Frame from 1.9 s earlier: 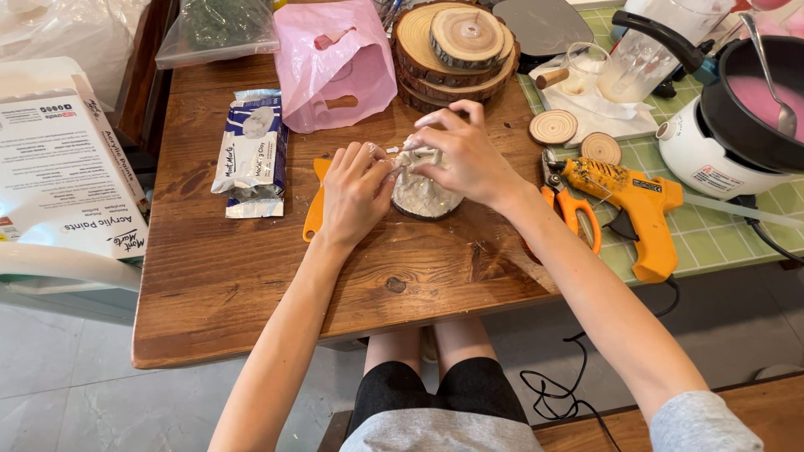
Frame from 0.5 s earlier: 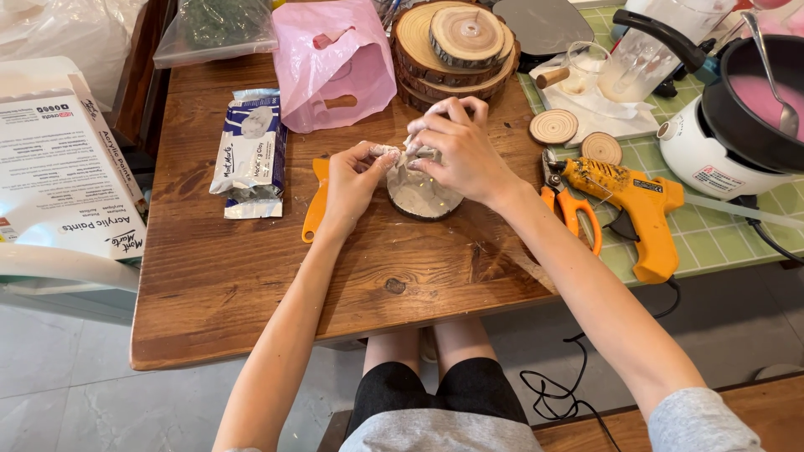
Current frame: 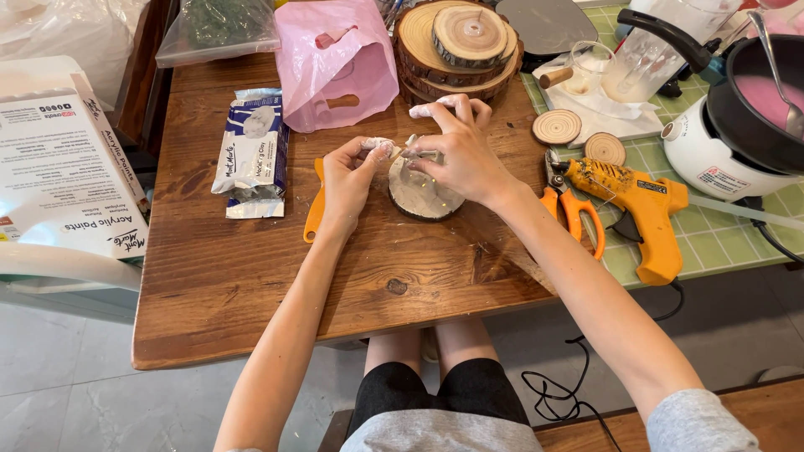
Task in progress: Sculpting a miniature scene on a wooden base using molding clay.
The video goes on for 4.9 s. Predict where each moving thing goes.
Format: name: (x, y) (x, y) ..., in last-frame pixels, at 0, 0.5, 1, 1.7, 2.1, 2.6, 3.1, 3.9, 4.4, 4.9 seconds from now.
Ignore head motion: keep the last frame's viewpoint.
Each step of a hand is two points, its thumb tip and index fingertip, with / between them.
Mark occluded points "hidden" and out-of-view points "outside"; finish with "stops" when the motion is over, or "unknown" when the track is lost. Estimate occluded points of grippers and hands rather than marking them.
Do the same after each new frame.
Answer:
left hand: (385, 149)/(390, 146) (385, 150)/(390, 146) (384, 149)/(389, 147) (394, 153)/(394, 152) (392, 154)/(393, 154) (392, 155)/(394, 156) (397, 150)/(399, 149) (397, 158)/(399, 143) (389, 172)/(386, 166) (398, 177)/(390, 171)

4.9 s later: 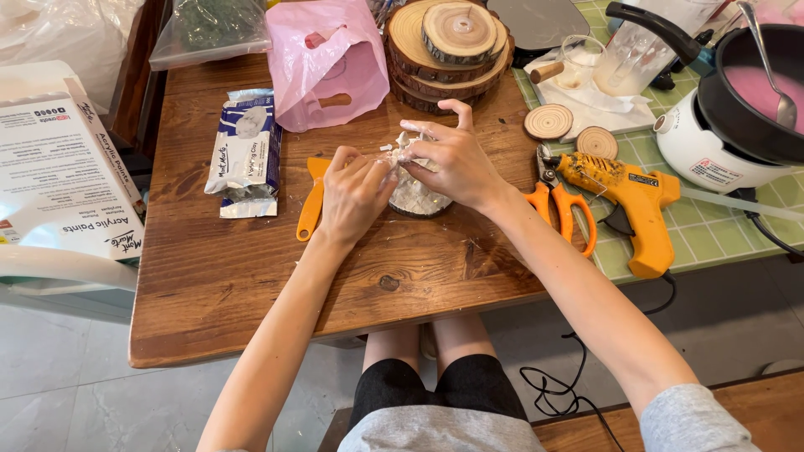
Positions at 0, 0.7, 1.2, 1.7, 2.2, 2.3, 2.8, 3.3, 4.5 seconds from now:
left hand: (395, 175)/(387, 169) (385, 169)/(385, 166) (386, 170)/(386, 166) (380, 161)/(378, 154) (391, 168)/(386, 162) (391, 169)/(387, 162) (387, 170)/(386, 161) (390, 173)/(386, 165) (437, 228)/(374, 119)
right hand: (399, 171)/(405, 161) (401, 167)/(406, 159) (401, 169)/(404, 157) (407, 149)/(402, 144) (403, 162)/(403, 154) (403, 161)/(403, 152) (400, 162)/(401, 153) (401, 161)/(400, 151) (507, 137)/(475, 128)

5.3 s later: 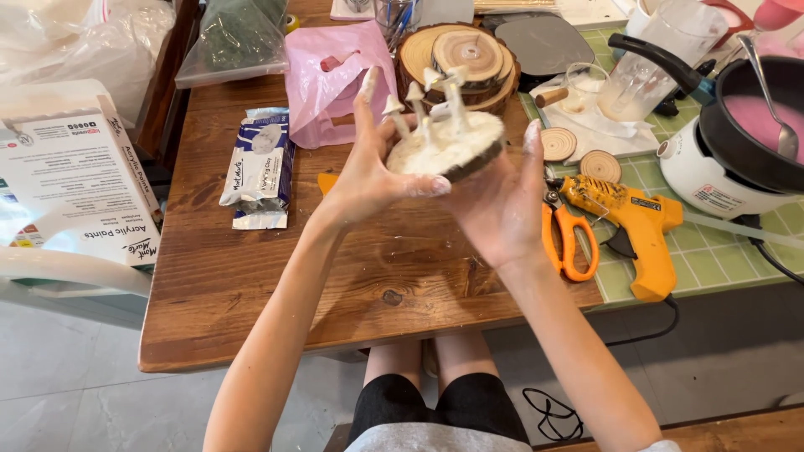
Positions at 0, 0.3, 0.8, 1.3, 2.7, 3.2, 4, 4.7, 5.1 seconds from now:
round wood slice with white clay mushroom sculpture: (446, 146) (466, 160) (441, 186) (462, 184) (434, 186) (423, 193) (417, 197) stops
left hand: (445, 189)/(368, 70) (470, 212)/(399, 58) (424, 48)/(467, 85) (478, 78)/(515, 112) (434, 227)/(382, 127) (424, 230)/(373, 140) (392, 184)/(392, 177) (385, 185)/(381, 177) (388, 184)/(383, 178)
right hand: (542, 128)/(465, 112) (562, 126)/(462, 98) (521, 129)/(424, 123) (547, 132)/(460, 102) (485, 154)/(435, 156) (497, 161)/(488, 149) (409, 181)/(412, 169) (411, 189)/(415, 173) (410, 185)/(417, 177)

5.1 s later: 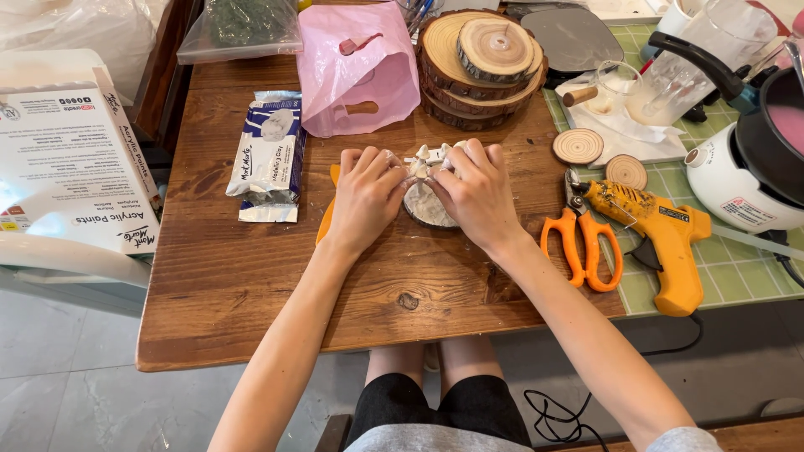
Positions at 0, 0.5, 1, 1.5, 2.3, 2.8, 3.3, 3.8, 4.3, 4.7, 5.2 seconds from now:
left hand: (408, 182)/(404, 175) (411, 186)/(404, 175) (411, 183)/(402, 174) (415, 168)/(414, 167) (412, 165)/(417, 171) (418, 168)/(419, 171) (417, 170)/(418, 172) (416, 172)/(417, 174) stops
right hand: (430, 183)/(438, 175) (427, 179)/(432, 169) (431, 178)/(433, 166) (430, 182)/(433, 167) (420, 183)/(433, 162) (486, 121)/(469, 122) (451, 131)/(436, 126) (439, 149)/(431, 122) (435, 151)/(435, 106) stops

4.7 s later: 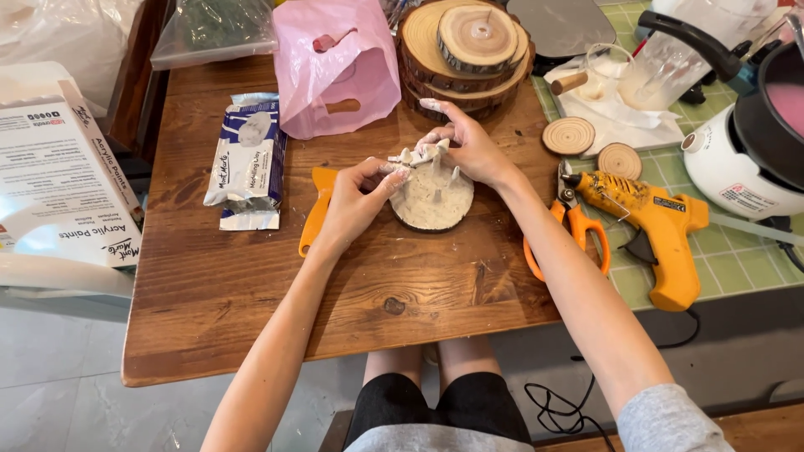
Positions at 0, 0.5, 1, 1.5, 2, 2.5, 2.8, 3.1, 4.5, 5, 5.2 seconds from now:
left hand: (402, 176)/(404, 175) (402, 178)/(404, 175) (408, 186)/(403, 176) (411, 190)/(404, 174) (409, 195)/(403, 179) (404, 187)/(399, 178) stops

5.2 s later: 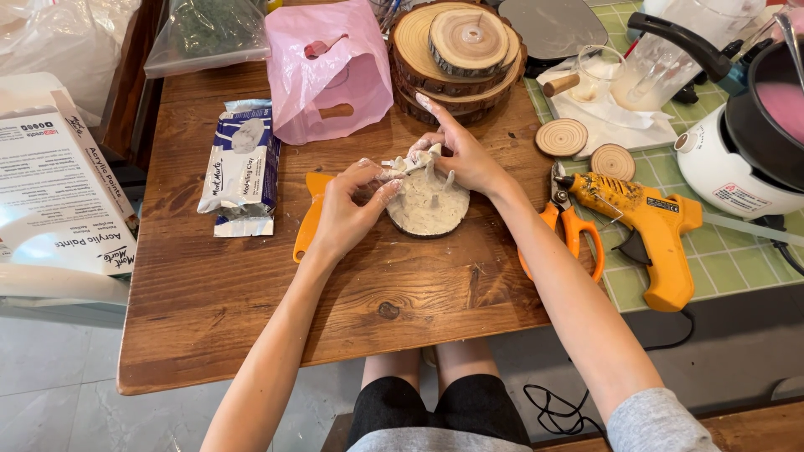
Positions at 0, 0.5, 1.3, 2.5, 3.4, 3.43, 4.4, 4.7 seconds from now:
round wood slice with white clay mushroom sculpture: (427, 202) (428, 202) (429, 201) (410, 189) stops
left hand: (397, 188)/(393, 178) (397, 187)/(392, 178) (396, 188)/(390, 178) (392, 170)/(384, 141) (395, 121)/(412, 113) (395, 122)/(410, 113) (398, 121)/(405, 112) (387, 122)/(397, 108)
right hand: (419, 164)/(425, 94) (419, 165)/(423, 95) (415, 162)/(427, 92) (450, 146)/(434, 135) (436, 144)/(419, 118) (438, 142)/(422, 115) (445, 132)/(417, 114) (445, 132)/(420, 117)

